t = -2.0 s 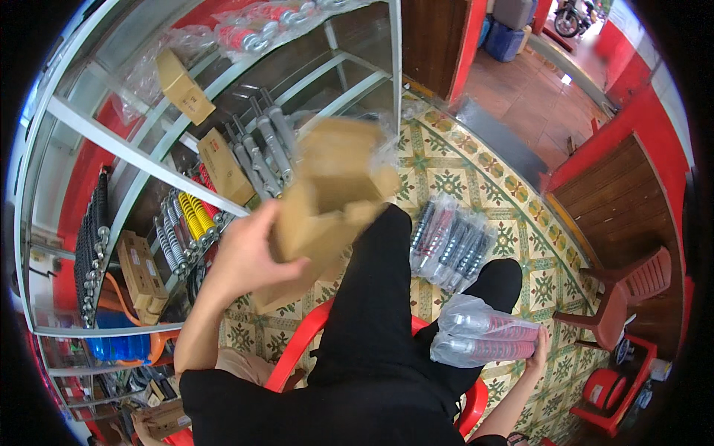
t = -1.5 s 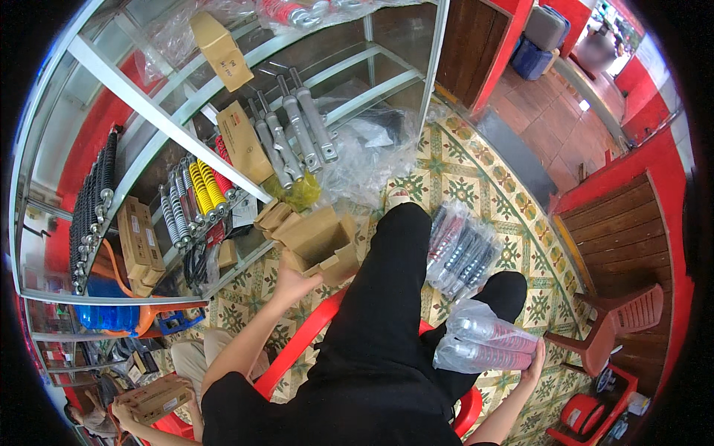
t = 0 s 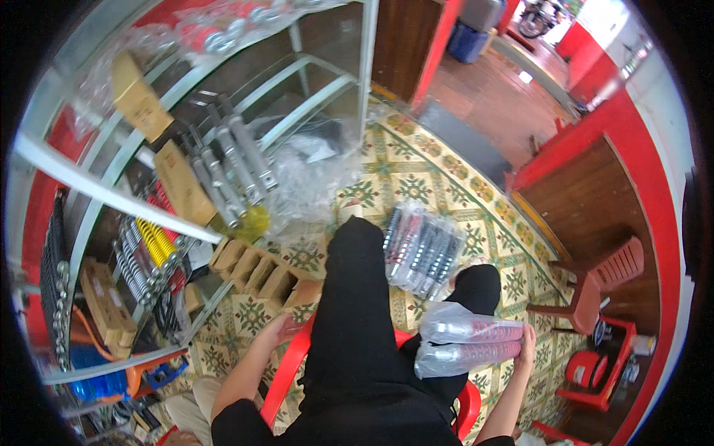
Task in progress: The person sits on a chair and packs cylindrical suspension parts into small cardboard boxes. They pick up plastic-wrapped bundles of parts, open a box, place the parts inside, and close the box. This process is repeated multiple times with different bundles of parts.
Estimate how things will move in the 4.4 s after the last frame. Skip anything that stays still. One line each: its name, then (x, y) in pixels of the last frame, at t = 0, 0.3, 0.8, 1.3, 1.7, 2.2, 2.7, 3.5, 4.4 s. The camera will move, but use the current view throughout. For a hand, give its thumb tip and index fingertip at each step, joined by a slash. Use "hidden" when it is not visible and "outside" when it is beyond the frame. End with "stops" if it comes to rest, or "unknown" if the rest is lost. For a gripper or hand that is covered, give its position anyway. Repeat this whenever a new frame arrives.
plastic-wrapped red shock absorber: (471, 356) (463, 357) (470, 345) (469, 333) (476, 331) (472, 327) (469, 321) (500, 314) (428, 240)
plastic-wrapped red shock absorber: (473, 329) (463, 332) (468, 324) (460, 314) (469, 312) (463, 307) (461, 301) (430, 304) (418, 301)
left hand: (290, 313)/(297, 316) (310, 293)/(308, 279) (463, 349)/(466, 308) (462, 350)/(442, 315) (463, 355)/(459, 299) (459, 346)/(452, 293) (459, 332)/(453, 295) (441, 296)/(440, 300) (429, 295)/(423, 300)
right hand: (526, 325)/(522, 323) (525, 320)/(525, 318) (518, 301)/(519, 301) (495, 272)/(494, 272) (512, 291)/(522, 285) (445, 369)/(433, 373) (455, 336)/(433, 329) (496, 322)/(477, 337) (419, 253)/(423, 268)

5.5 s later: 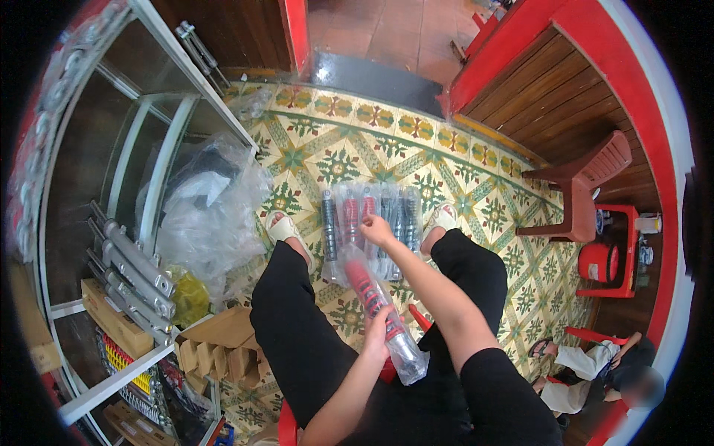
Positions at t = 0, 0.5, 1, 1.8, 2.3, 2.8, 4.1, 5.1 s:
plastic-wrapped red shock absorber: (382, 313) (381, 305) (393, 296) (385, 224) (384, 230) (378, 228) stops
left hand: (392, 306)/(386, 305) (403, 306)/(405, 295) (413, 309)/(404, 281) (403, 308)/(376, 281) (409, 315)/(385, 287) (408, 312)/(396, 292) (68, 326)/(59, 291) (60, 325)/(53, 310)
right hand: (360, 229)/(364, 222) (409, 343)/(409, 314) (404, 352)/(405, 344) (390, 263)/(398, 259) (381, 274)/(389, 270) (376, 257)/(385, 249) (385, 277)/(380, 263) (372, 282)/(369, 263)

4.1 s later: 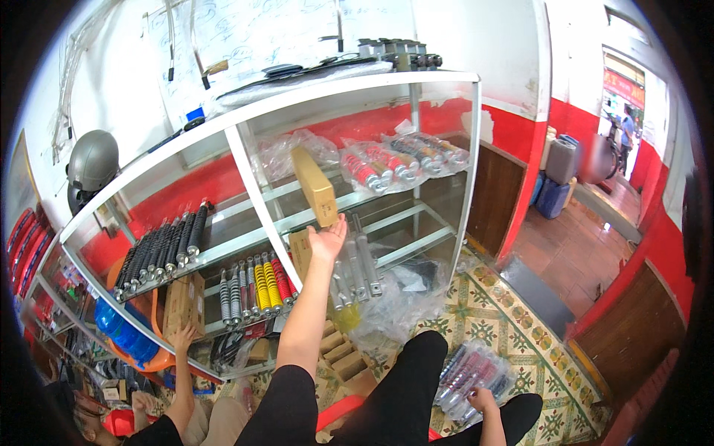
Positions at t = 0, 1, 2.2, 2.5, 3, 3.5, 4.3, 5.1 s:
long brown cardboard box: (315, 185) (312, 187) (322, 212) (323, 230) (424, 288) (552, 375) (572, 393) (583, 393)
left hand: (308, 225)/(331, 214) (314, 219)/(332, 213) (308, 217)/(330, 213) (314, 236)/(330, 230) (403, 309)/(425, 304) (503, 412)/(516, 384) (535, 409)/(552, 373) (578, 391)/(594, 352)
right hand: (467, 398)/(470, 391) (460, 392)/(466, 384) (458, 400)/(463, 392) (455, 398)/(458, 388) (470, 370)/(473, 359) (529, 397)/(554, 381) (574, 411)/(610, 380) (582, 405)/(616, 380)

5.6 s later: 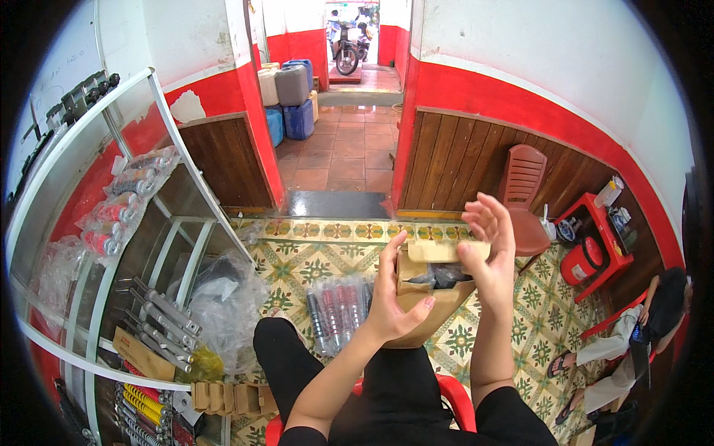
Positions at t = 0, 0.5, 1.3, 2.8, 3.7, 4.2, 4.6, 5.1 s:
long brown cardboard box: (430, 294) (438, 296) (438, 297) (441, 300) (425, 299) (418, 304) (420, 306) (426, 303)
plastic-wrapped pair of red shock absorbers: (444, 275) (452, 277) (450, 274) (456, 276) (439, 272) (422, 276) (426, 276) (432, 272)
left hand: (433, 296)/(401, 233) (432, 290)/(400, 235) (430, 284)/(401, 234) (435, 287)/(410, 236) (417, 272)/(399, 229) (360, 270)/(382, 242) (366, 275)/(381, 243) (373, 271)/(393, 247)
right hand: (458, 246)/(479, 196) (446, 223)/(449, 183) (463, 243)/(469, 172) (451, 239)/(443, 178) (475, 281)/(461, 266) (481, 272)/(483, 266) (490, 264)/(489, 264) (489, 255)/(489, 249)

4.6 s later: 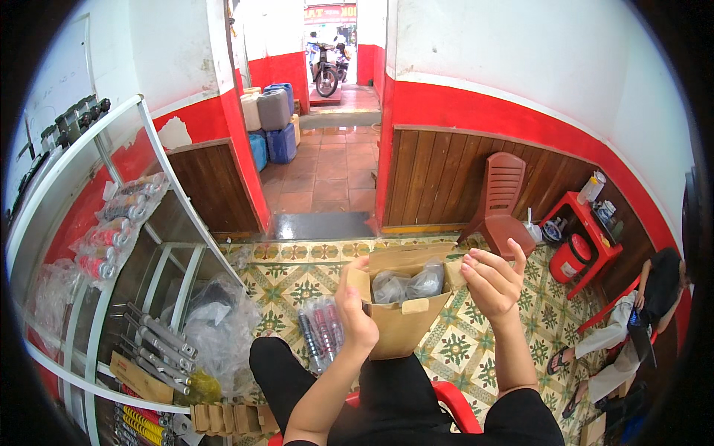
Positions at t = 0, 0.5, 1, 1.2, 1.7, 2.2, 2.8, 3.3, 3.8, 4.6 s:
long brown cardboard box: (404, 312) (409, 309) (414, 310) (412, 310) (403, 316) (400, 312) (389, 311) (404, 320) (393, 368) (372, 379)
plastic-wrapped pair of red shock absorbers: (407, 284) (412, 279) (419, 282) (417, 279) (398, 285) (392, 286) (388, 279) hidden hidden (431, 334)
left hand: (351, 286)/(363, 257) (357, 282)/(374, 260) (356, 284)/(381, 261) (354, 285)/(377, 260) (352, 290)/(373, 262) (360, 299)/(373, 270) (384, 341)/(372, 325) (380, 345)/(382, 343) (379, 373)/(366, 378) (366, 379)/(341, 378)
right hand: (468, 268)/(467, 267) (466, 259)/(466, 254) (471, 260)/(475, 254) (467, 256)/(475, 265) (416, 302)/(406, 301) (399, 284)/(380, 271) (387, 305)/(356, 271) (410, 256)/(392, 235) (429, 310)/(421, 309) (437, 316)/(433, 317)

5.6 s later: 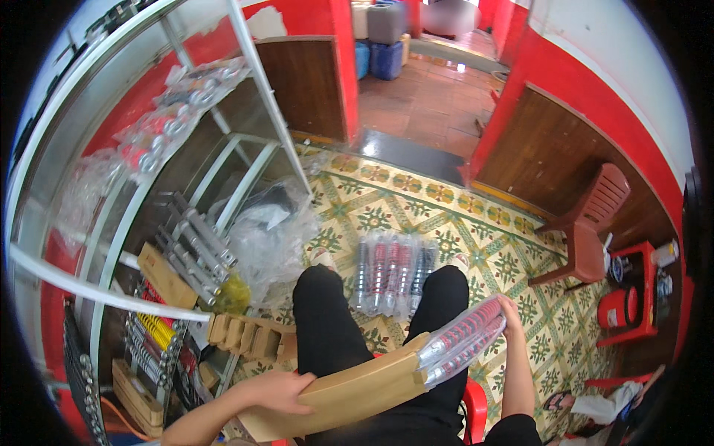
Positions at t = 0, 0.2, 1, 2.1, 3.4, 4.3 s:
long brown cardboard box: (344, 397) (340, 398) (215, 354) (286, 350) stops
plastic-wrapped pair of red shock absorbers: (462, 340) (465, 340) (467, 340) (488, 334) (466, 348) (463, 346)
left hand: (318, 412)/(311, 387) (351, 398)/(343, 373) (248, 365)/(241, 350) (305, 360)/(288, 357) (299, 386)/(293, 388) (471, 361)/(463, 315)
right hand: (500, 298)/(495, 297) (502, 298)/(497, 296) (509, 295)/(502, 295) (515, 286)/(506, 289) (513, 292)/(509, 292) (504, 296)/(501, 299)

